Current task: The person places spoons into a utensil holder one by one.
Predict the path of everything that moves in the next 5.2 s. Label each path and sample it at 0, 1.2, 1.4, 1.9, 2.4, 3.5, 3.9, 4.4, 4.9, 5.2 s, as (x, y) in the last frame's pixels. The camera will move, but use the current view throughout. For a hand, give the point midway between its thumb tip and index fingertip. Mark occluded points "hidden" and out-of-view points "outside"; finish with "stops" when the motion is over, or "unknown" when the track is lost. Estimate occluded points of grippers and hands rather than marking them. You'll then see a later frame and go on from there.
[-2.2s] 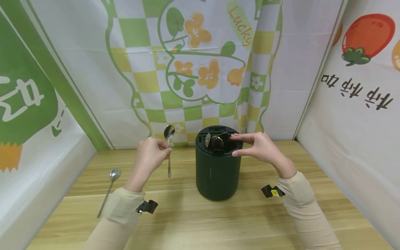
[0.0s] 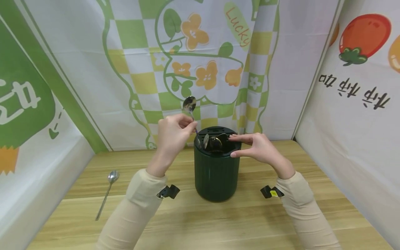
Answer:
metal spoon: (194, 120) (205, 124) (206, 123) (207, 126) (207, 125) (207, 126) hidden hidden hidden hidden
left hand: (191, 123) (202, 128) (203, 129) (203, 131) (204, 131) (202, 133) (187, 126) (172, 131) (152, 139) (142, 144)

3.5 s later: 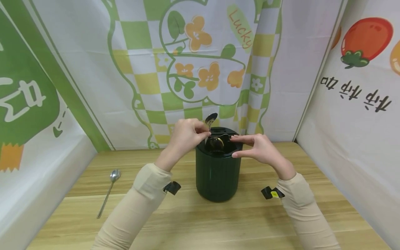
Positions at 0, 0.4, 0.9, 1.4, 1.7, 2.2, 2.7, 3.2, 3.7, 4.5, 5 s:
left hand: (204, 133) (189, 126) (175, 131) (155, 139) (144, 143) (129, 154) (116, 163) (112, 172) (108, 184) stops

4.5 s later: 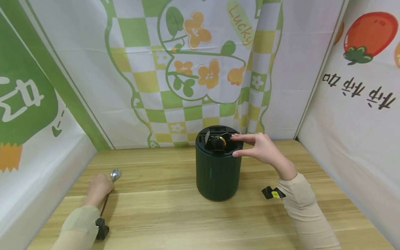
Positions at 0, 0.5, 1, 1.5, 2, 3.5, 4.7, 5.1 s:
metal spoon: (110, 190) (111, 190) (110, 190) (110, 190) (111, 188) (130, 172) (147, 162) (155, 156)
left hand: (106, 187) (107, 187) (106, 187) (107, 187) (107, 187) (126, 172) (147, 162) (154, 156)

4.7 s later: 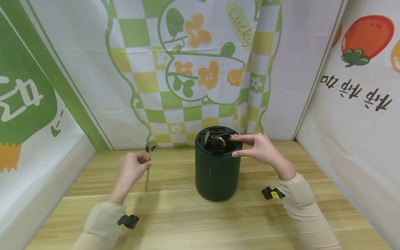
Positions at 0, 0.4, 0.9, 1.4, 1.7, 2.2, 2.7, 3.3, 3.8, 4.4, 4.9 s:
metal spoon: (149, 162) (156, 155) (165, 146) (176, 138) (182, 134) (189, 124) (197, 119) (207, 119) (208, 125) stops
left hand: (146, 162) (153, 156) (163, 147) (173, 140) (179, 135) (186, 127) (194, 122) (203, 122) (204, 130) (203, 132) (203, 133)

